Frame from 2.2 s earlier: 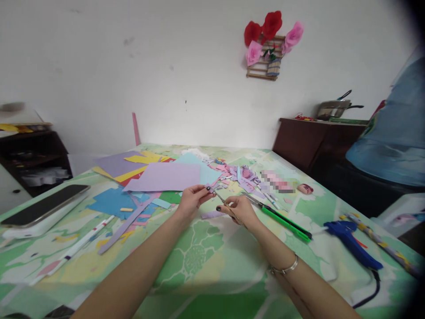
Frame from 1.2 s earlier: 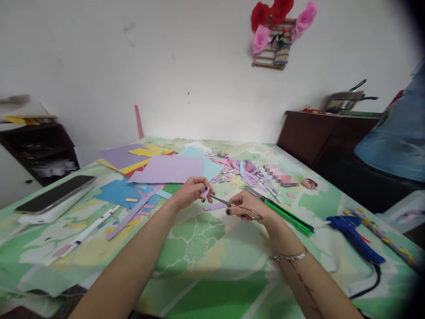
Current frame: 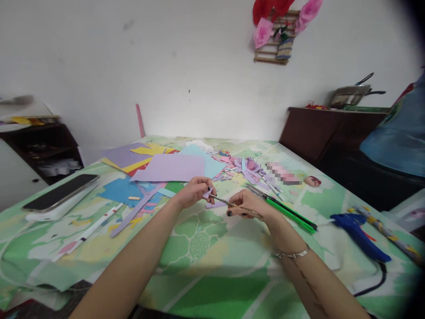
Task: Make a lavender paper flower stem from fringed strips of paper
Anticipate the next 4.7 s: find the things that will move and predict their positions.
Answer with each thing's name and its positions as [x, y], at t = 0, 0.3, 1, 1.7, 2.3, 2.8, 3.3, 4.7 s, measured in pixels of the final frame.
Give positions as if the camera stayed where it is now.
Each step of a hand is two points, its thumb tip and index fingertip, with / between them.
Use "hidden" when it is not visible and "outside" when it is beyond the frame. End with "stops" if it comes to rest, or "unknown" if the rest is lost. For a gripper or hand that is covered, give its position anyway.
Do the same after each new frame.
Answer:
gold-handled scissors: [233, 206] [233, 205] [237, 191] [248, 186] stops
small lavender paper piece: [207, 193] [207, 193] [199, 188] hidden hidden [200, 185] [204, 182] [200, 185]
small light blue paper strip: [244, 164] [244, 164] [244, 164] [244, 164] hidden hidden [214, 172] hidden
left hand: [211, 191]/[211, 192] [211, 190]/[211, 191] [201, 186]/[198, 185] [196, 218]/[198, 213] [197, 215]/[200, 218] [206, 177]/[204, 175] [210, 175]/[209, 172] [204, 176]/[202, 181]
right hand: [227, 214]/[231, 214] [227, 214]/[233, 214] [231, 196]/[235, 196] unknown

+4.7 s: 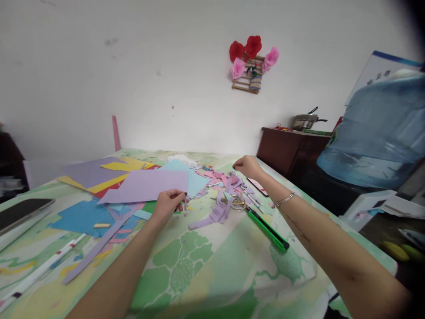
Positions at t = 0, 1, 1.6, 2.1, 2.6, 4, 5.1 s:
small lavender paper piece: [184, 204] [178, 193] [175, 191] [180, 194] [188, 196] hidden [183, 203]
fringed lavender paper flower stem: hidden hidden hidden hidden hidden [237, 179] [225, 164]
short lavender paper strip: [205, 222] [205, 222] [205, 222] [210, 217] [228, 216] stops
jagged lavender paper scrap: [219, 209] [218, 209] [215, 196] [217, 189] [217, 189] hidden [220, 180]
left hand: [187, 194]/[186, 199] [178, 186]/[176, 187] [176, 185]/[174, 186] [180, 188]/[178, 188] [188, 189]/[187, 190] unknown
right hand: [237, 168]/[232, 169] [224, 201]/[218, 200] [226, 213]/[221, 212] [230, 210]/[227, 210] [252, 163]/[254, 161] [229, 173]/[232, 171] [228, 151]/[228, 144]

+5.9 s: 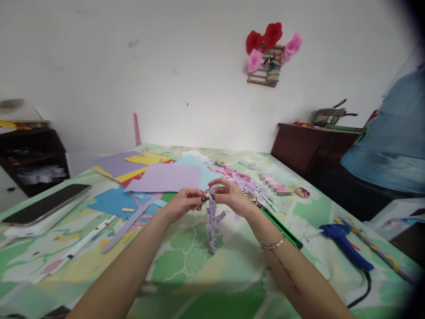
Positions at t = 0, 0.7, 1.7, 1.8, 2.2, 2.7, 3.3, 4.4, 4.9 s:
small lavender paper piece: [203, 200] [202, 221] [193, 231] [196, 212] [185, 190] [186, 190] [202, 183] hidden hidden
fringed lavender paper flower stem: [212, 214] [219, 201] [227, 202] [230, 198] [230, 198] [223, 197] [220, 198] [224, 196] [226, 198]
jagged lavender paper scrap: [212, 241] [210, 228] [213, 233] stops
left hand: [206, 201]/[207, 198] [204, 222]/[217, 201] [200, 229]/[206, 229] [198, 212]/[205, 210] [187, 184]/[187, 178] [189, 186]/[189, 180] [199, 180]/[205, 176] [214, 187]/[235, 172] [215, 190]/[239, 174]
right hand: [212, 199]/[210, 187] [228, 186]/[223, 174] [236, 181]/[229, 169] [238, 180]/[231, 168] [236, 183]/[230, 170] [228, 186]/[227, 174] [221, 187]/[221, 178] [224, 188]/[220, 176] [233, 179]/[229, 176]

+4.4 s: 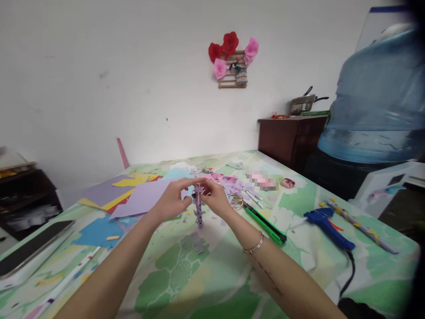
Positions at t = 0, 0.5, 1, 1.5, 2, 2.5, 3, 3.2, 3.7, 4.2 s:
left hand: [186, 198]/[205, 180] [187, 201]/[207, 181] [188, 202]/[206, 181] [184, 198]/[201, 176] [191, 193]/[198, 177] [198, 190]/[203, 180] [201, 191]/[203, 183] [200, 191]/[202, 184] [194, 191]/[199, 184] [195, 190]/[204, 186]
right hand: [200, 197]/[195, 186] [204, 187]/[201, 184] [202, 188]/[202, 187] [217, 180]/[217, 182] [217, 181]/[216, 182] [210, 183]/[206, 181] [210, 184]/[207, 183] [213, 181]/[210, 180] [229, 171]/[228, 170] [216, 176]/[215, 176]

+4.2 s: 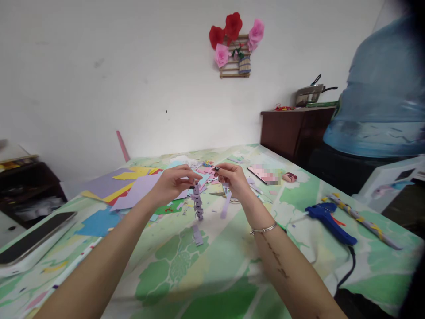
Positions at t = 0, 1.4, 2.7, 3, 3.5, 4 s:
left hand: [194, 183]/[203, 179] [193, 182]/[196, 172] [193, 180]/[192, 180] [192, 179]/[192, 180] [194, 180]/[195, 180] [193, 177]/[193, 177]
right hand: [216, 169]/[215, 169] [202, 162]/[200, 162] [205, 186]/[202, 186] [213, 197]/[203, 191] [209, 214]/[198, 212] [208, 210]/[200, 207]

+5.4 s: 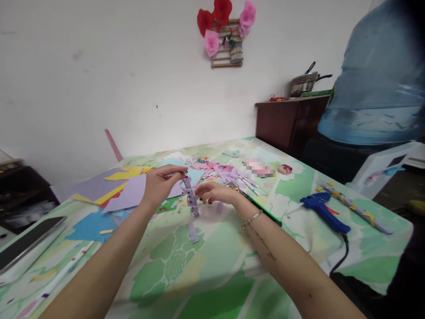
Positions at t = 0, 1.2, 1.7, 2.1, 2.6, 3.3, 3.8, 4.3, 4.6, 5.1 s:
gold-handled scissors: hidden hidden hidden [222, 192] [222, 192] [222, 192] [219, 188] [226, 162] [223, 172] [210, 181]
right hand: [204, 200]/[196, 197] [208, 189]/[209, 189] [200, 174]/[196, 172] [227, 187]/[219, 182] [304, 218]/[295, 215] [247, 191]/[240, 190] [230, 191]/[225, 179] [235, 163]/[232, 157] [222, 178]/[233, 173] [210, 193]/[221, 186]

